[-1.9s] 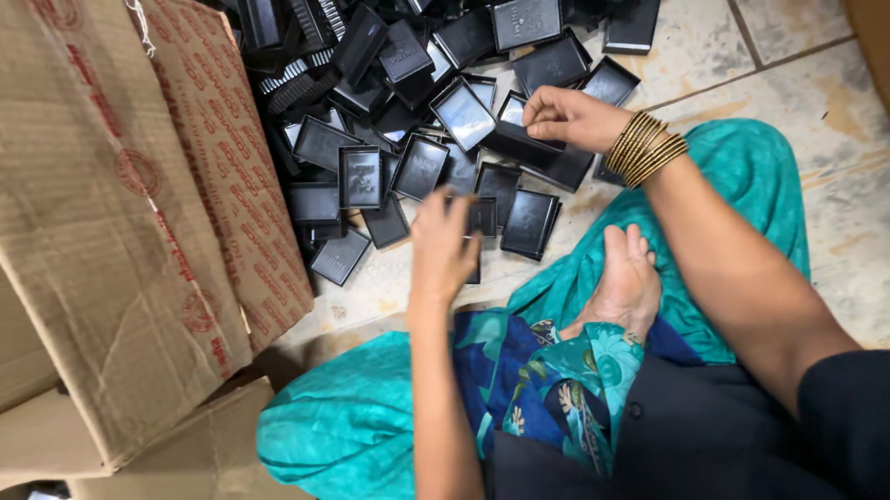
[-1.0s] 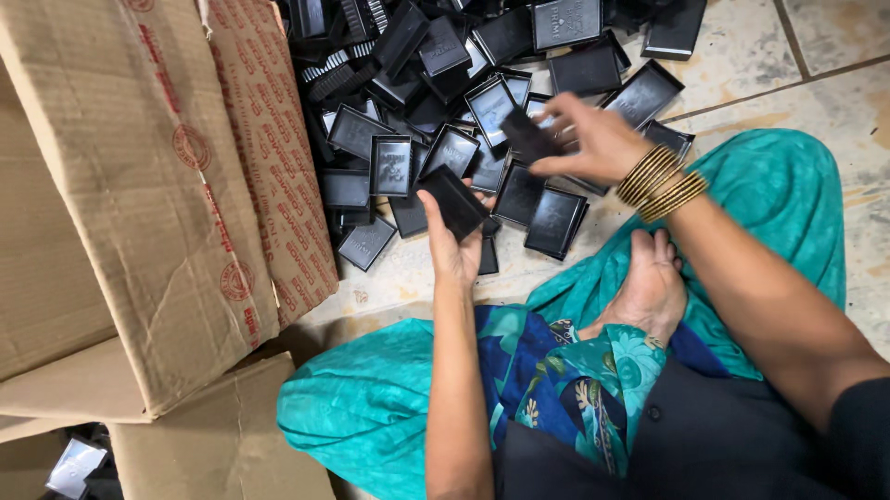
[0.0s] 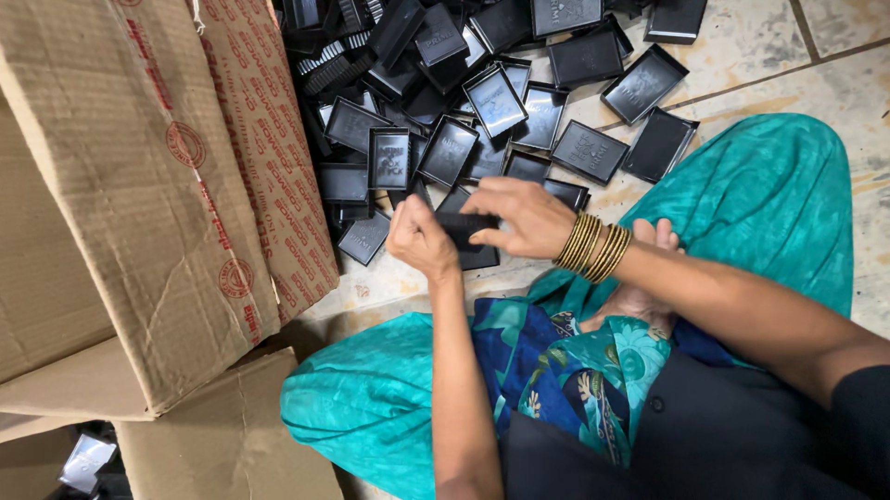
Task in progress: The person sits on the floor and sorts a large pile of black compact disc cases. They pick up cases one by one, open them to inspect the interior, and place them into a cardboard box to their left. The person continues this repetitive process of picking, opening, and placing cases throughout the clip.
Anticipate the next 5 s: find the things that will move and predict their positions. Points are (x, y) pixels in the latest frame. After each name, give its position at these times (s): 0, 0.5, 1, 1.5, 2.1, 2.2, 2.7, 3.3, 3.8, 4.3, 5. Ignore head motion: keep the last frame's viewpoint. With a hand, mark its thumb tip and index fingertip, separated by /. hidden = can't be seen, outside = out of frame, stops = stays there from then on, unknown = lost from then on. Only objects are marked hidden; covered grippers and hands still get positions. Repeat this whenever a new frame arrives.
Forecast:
black plastic case tray: (464, 232) (241, 210) hidden hidden hidden hidden hidden hidden hidden hidden hidden
black plastic case lid: (464, 225) (244, 200) hidden hidden hidden hidden hidden hidden hidden hidden hidden
black plastic case tray: hidden hidden (466, 131) (469, 201) (469, 196) (469, 197) (470, 198) (467, 191) (473, 215) (60, 347) hidden
black plastic case lid: hidden hidden hidden hidden (483, 159) (483, 177) (480, 184) (471, 185) (473, 209) (60, 343) hidden
black plastic case tray: (585, 58) (585, 58) (585, 58) (577, 62) (567, 69) (567, 69) (567, 69) (567, 69) (567, 69) (544, 70) (463, 198)
left hand: (414, 197)/(424, 214) (258, 218)/(269, 225) (260, 259)/(211, 221) (426, 189)/(448, 157) (435, 186)/(446, 155) (435, 187)/(446, 155) (439, 186)/(446, 156) (422, 194)/(434, 159) (451, 194)/(440, 203) (103, 310)/(64, 296) (421, 206)/(438, 169)
right hand: (477, 240)/(472, 210) (497, 158)/(486, 134) (495, 167)/(494, 154) (599, 97)/(590, 70) (499, 190)/(496, 129) (487, 210)/(480, 145) (485, 215)/(478, 152) (482, 213)/(477, 154) (481, 228)/(472, 200) (554, 102)/(561, 88) unknown

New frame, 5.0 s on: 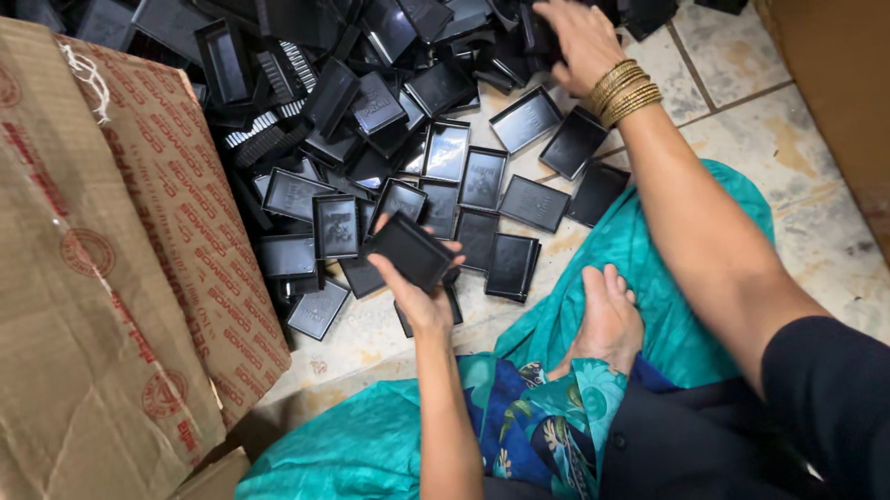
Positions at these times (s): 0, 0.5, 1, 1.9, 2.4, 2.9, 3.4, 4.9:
black plastic case tray: (412, 251) (416, 242) (419, 245) (45, 368) (413, 355) (430, 330) hidden hidden
black plastic case lid: hidden (431, 198) (426, 228) (45, 362) (413, 355) (430, 330) hidden hidden
black plastic case lid: hidden hidden hidden hidden (518, 118) (493, 123) (491, 123) (404, 235)
left hand: (369, 262)/(384, 221) (380, 249)/(384, 212) (387, 247)/(394, 209) (2, 384)/outside (316, 305)/(302, 278) (448, 351)/(417, 302) unknown

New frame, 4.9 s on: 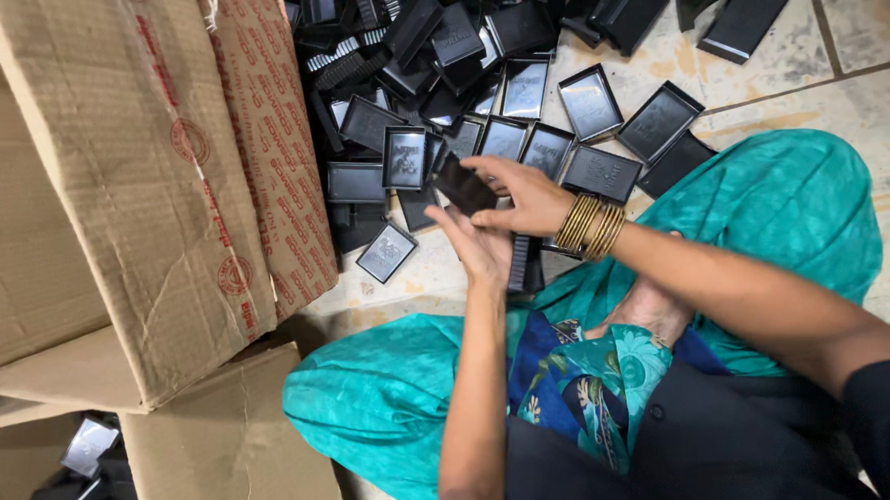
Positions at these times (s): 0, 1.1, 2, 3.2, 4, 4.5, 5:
black plastic case tray: (520, 261) (466, 225) (457, 220) (410, 221) (238, 260) (103, 291) (103, 291)
black plastic case lid: (464, 185) (478, 157) (462, 201) (410, 214) (243, 256) (103, 291) (103, 291)
black plastic case tray: hidden hidden hidden hidden (484, 211) (459, 202) (462, 190)
black plastic case lid: hidden hidden hidden hidden hidden (561, 73) (514, 141)
left hand: (429, 208)/(457, 177) (406, 205)/(410, 182) (413, 206)/(394, 170) (388, 216)/(375, 229) (469, 206)/(446, 179) (422, 198)/(437, 164) (417, 190)/(435, 151)
right hand: (478, 216)/(468, 151) (487, 199)/(478, 136) (475, 234)/(455, 167) (499, 215)/(483, 189) (524, 174)/(501, 167) (586, 83)/(577, 25) (530, 128)/(535, 97)

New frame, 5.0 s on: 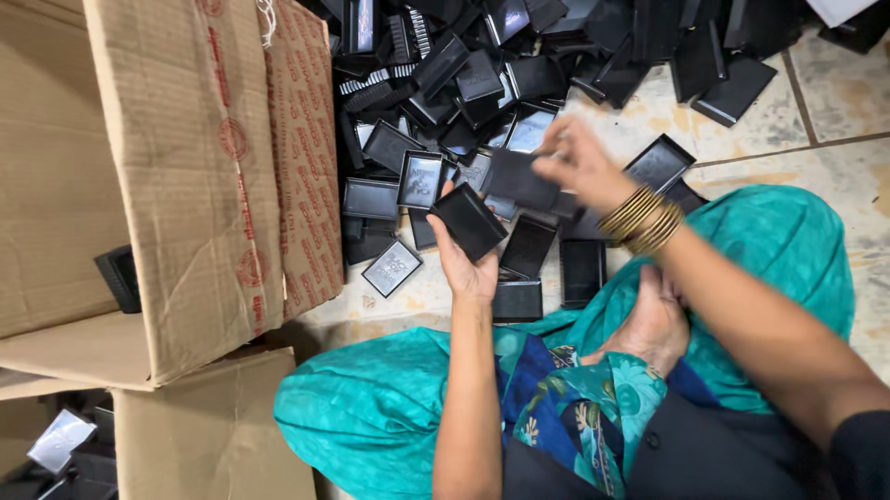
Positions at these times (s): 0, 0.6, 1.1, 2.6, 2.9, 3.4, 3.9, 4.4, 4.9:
black plastic case lid: (521, 181) (490, 198) (480, 218) hidden hidden hidden hidden hidden hidden
black plastic case tray: (476, 256) (476, 256) (476, 256) (476, 256) (476, 256) (466, 237) (461, 234) (469, 234) (465, 250)
black plastic case lid: hidden hidden hidden hidden (573, 108) (563, 169) (528, 153) (476, 225) (464, 247)
left hand: (426, 217)/(447, 183) (440, 220)/(453, 187) (445, 224)/(452, 188) (22, 298)/(18, 270) (386, 225)/(369, 216) (483, 251)/(449, 215) (443, 231)/(437, 201) (441, 229)/(445, 195) (451, 237)/(433, 236)
right hand: (537, 170)/(544, 144) (498, 225)/(502, 180) (484, 247)/(479, 186) (587, 77)/(610, 55) (582, 110)/(596, 92) (566, 205)/(579, 169) (533, 192)/(540, 137) (472, 258)/(472, 186) (481, 267)/(472, 234)

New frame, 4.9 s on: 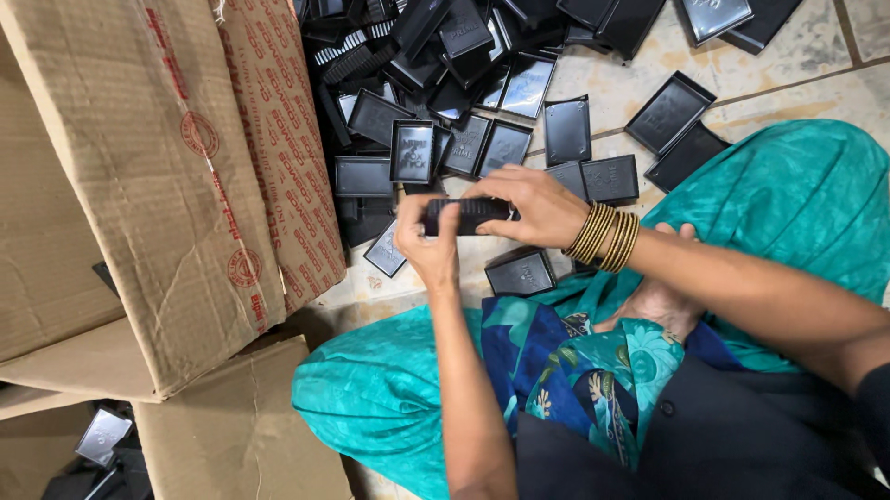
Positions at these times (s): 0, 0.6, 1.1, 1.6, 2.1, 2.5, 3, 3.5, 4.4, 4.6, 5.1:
black plastic case tray: (466, 218) (195, 234) hidden hidden hidden hidden hidden hidden hidden hidden hidden
black plastic case lid: (466, 212) (191, 226) hidden hidden hidden hidden hidden hidden hidden hidden hidden
black plastic case tray: (503, 149) (503, 149) (503, 149) (506, 153) (477, 213) (480, 244) (483, 211) (481, 211) (439, 203) (439, 203) (455, 202)
black plastic case lid with logo: (567, 132) (566, 133) (565, 133) (573, 99) (581, 69) (575, 146) (552, 151) (543, 151) (522, 154) (540, 146) (472, 168)
left hand: (452, 204)/(432, 204) (187, 262)/(146, 271) (375, 178)/(353, 159) (510, 198)/(502, 176) (448, 197)/(432, 179) (475, 273)/(468, 206) (491, 237)/(462, 184) (491, 224)/(468, 178) (395, 203)/(412, 168) (401, 201)/(410, 169) (423, 197)/(430, 164)
right hand: (485, 233)/(474, 198) (520, 155)/(522, 125) (582, 101)/(583, 79) (560, 140)/(589, 99) (591, 79)/(600, 57) (608, 151)/(596, 118) (568, 163)/(566, 116) (563, 161)/(556, 119) (548, 150)/(530, 128) (554, 147)/(556, 122) (489, 202)/(482, 141)

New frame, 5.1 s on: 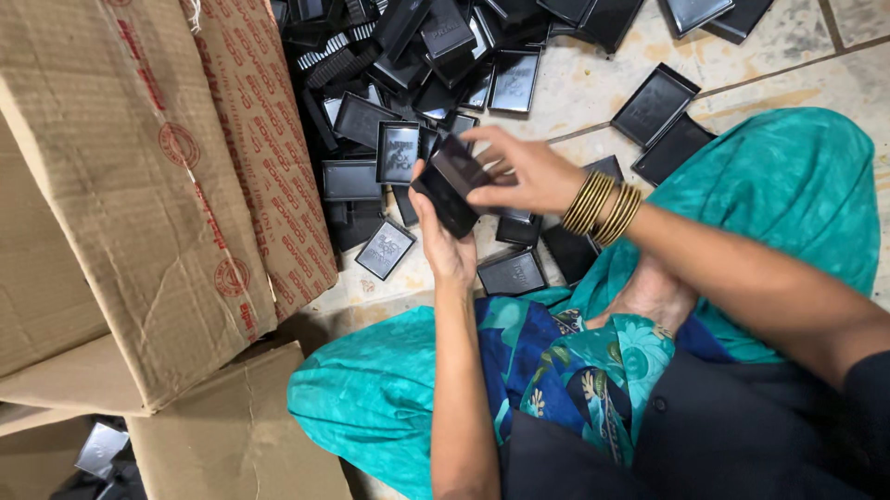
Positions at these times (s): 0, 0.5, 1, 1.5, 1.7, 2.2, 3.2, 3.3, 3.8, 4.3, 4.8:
black plastic case tray: (445, 201) (450, 203) (444, 202) (444, 195) (452, 213) (137, 296) hidden hidden hidden hidden hidden
black plastic case lid with logo: (460, 167) (460, 186) (457, 187) (448, 189) (451, 207) (141, 289) hidden hidden hidden hidden hidden
black plastic case tray: hidden hidden hidden hidden hidden hidden (450, 214) (454, 202) (448, 193) (450, 198) (448, 237)
black plastic case lid: hidden hidden hidden hidden hidden hidden outside outside (458, 155) (455, 186) (447, 230)
left hand: (413, 197)/(419, 164) (421, 197)/(424, 163) (418, 201)/(420, 165) (396, 206)/(410, 173) (434, 200)/(415, 215) (91, 356)/(90, 372) (408, 201)/(434, 177) (411, 202)/(433, 170) (410, 192)/(419, 150) (414, 196)/(418, 155) (375, 229)/(416, 239)
right hand: (479, 200)/(471, 139) (469, 218)/(455, 151) (467, 218)/(450, 147) (471, 223)/(460, 169) (476, 228)/(470, 199) (502, 153)/(487, 111) (574, 10)/outside (568, 17)/outside (477, 185)/(462, 108) (462, 223)/(441, 148) (474, 248)/(453, 220)

